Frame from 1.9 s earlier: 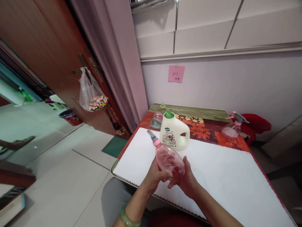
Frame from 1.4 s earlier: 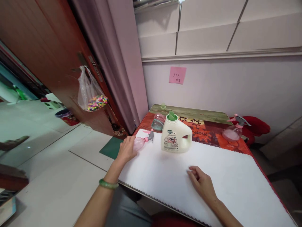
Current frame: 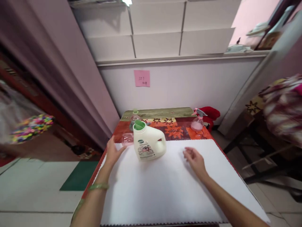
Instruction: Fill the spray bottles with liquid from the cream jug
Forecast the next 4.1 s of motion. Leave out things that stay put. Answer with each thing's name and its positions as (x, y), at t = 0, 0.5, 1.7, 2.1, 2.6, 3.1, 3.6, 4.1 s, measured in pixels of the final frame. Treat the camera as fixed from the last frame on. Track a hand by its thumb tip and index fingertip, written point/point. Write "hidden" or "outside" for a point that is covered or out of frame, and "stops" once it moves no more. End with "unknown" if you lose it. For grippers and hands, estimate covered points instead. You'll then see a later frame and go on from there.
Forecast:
pink spray bottle: (197, 125) (198, 124) (156, 186) (149, 186) (157, 173) (159, 174) (160, 167) (175, 135)
pink and grey spray head: (200, 113) (201, 113) (135, 151) (116, 157) (116, 141) (131, 138) (113, 132) (97, 176)
left hand: (127, 146)/(115, 136) (98, 195)/(94, 194) (144, 154)/(150, 149) (129, 160)/(141, 154) (130, 141)/(141, 141) (143, 139)/(152, 140) (121, 129)/(135, 128) (95, 169)/(103, 168)
right hand: (185, 150)/(187, 149) (192, 125)/(202, 122) (164, 178)/(156, 159) (161, 160)/(138, 193) (159, 198)/(171, 151) (162, 184)/(162, 158) (168, 181)/(160, 152) (178, 140)/(176, 127)

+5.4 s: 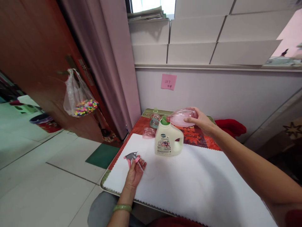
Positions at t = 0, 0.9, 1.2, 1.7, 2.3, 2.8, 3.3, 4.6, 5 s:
pink spray bottle: (183, 118) (180, 113) (177, 111) (173, 108) (170, 107) (171, 107) (176, 107) (187, 163) (186, 162)
pink and grey spray head: (132, 157) (132, 156) (132, 156) (132, 156) (132, 156) (132, 156) (131, 156) (140, 135) (162, 136)
left hand: (135, 158)/(138, 157) (137, 158)/(138, 157) (137, 158)/(138, 157) (136, 158)/(138, 156) (136, 157)/(139, 156) (136, 158)/(138, 156) (135, 158)/(137, 154) (145, 131)/(150, 131) (171, 138)/(173, 137)
right hand: (184, 119)/(186, 110) (180, 118)/(180, 103) (178, 118)/(176, 101) (176, 116)/(168, 96) (174, 114)/(163, 95) (175, 114)/(165, 95) (180, 114)/(174, 98) (190, 172)/(191, 153) (195, 158)/(180, 151)

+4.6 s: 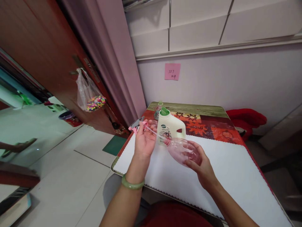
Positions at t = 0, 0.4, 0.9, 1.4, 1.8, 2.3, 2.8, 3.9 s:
pink spray bottle: (183, 151) (180, 150) (184, 150) (180, 152) (174, 148) (171, 156) (145, 153) (142, 130)
pink and grey spray head: (137, 125) (156, 126) (154, 128) (156, 129) (147, 127) (146, 130) (130, 136) (154, 131)
left hand: (142, 122)/(147, 121) (164, 128)/(168, 127) (161, 128)/(166, 129) (163, 132)/(168, 129) (155, 129)/(158, 127) (154, 134)/(159, 131) (149, 159)/(144, 148) (141, 135)/(141, 125)
right hand: (184, 160)/(189, 143) (189, 147)/(177, 141) (174, 158)/(195, 144) (186, 149)/(179, 147) (171, 164)/(184, 139) (183, 148)/(164, 162) (170, 159)/(170, 161) (182, 163)/(183, 162)

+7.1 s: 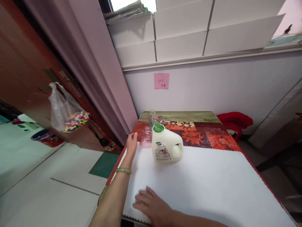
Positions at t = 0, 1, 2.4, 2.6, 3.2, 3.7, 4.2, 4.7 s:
cream jug with green spout: (166, 144) (160, 148) (140, 153) stops
left hand: (139, 132)/(139, 131) (159, 148)/(155, 138) (131, 154)/(129, 148) (126, 160)/(119, 151) (176, 198)/(170, 176) (176, 188)/(174, 174) (182, 183)/(182, 172) (185, 193)/(178, 172)
right hand: outside/(133, 208) (169, 156)/(170, 151) (203, 176)/(200, 173) (212, 172)/(213, 163) (229, 172)/(239, 162) (215, 174)/(216, 165) (209, 175)/(208, 166) (218, 162)/(226, 154)

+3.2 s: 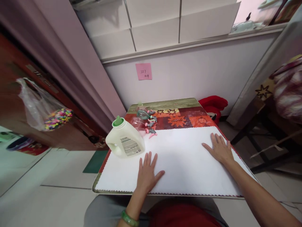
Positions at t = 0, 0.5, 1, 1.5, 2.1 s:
left hand: (162, 170)/(156, 155) (160, 162)/(159, 152) (165, 156)/(165, 149) (169, 166)/(163, 150) (170, 151)/(166, 144)
right hand: (204, 143)/(212, 134) (192, 146)/(194, 139) (187, 147)/(186, 141) (196, 137)/(202, 130) (189, 135)/(191, 134)

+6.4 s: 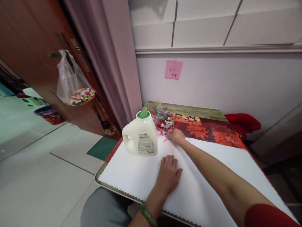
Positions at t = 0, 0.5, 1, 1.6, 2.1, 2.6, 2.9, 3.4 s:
pink spray bottle: (160, 132) (158, 131) (171, 122) (187, 149) (185, 147) (188, 148) (190, 152) (189, 151)
pink and grey spray head: (170, 134) (167, 132) (187, 119) (192, 136) (190, 134) (198, 132) (205, 137) (207, 137)
left hand: (179, 170)/(178, 162) (178, 170)/(178, 163) (179, 169)/(179, 163) (193, 158)/(176, 138) (191, 153)/(178, 139) (194, 157)/(175, 137) (192, 158)/(180, 142) (194, 159)/(177, 141)

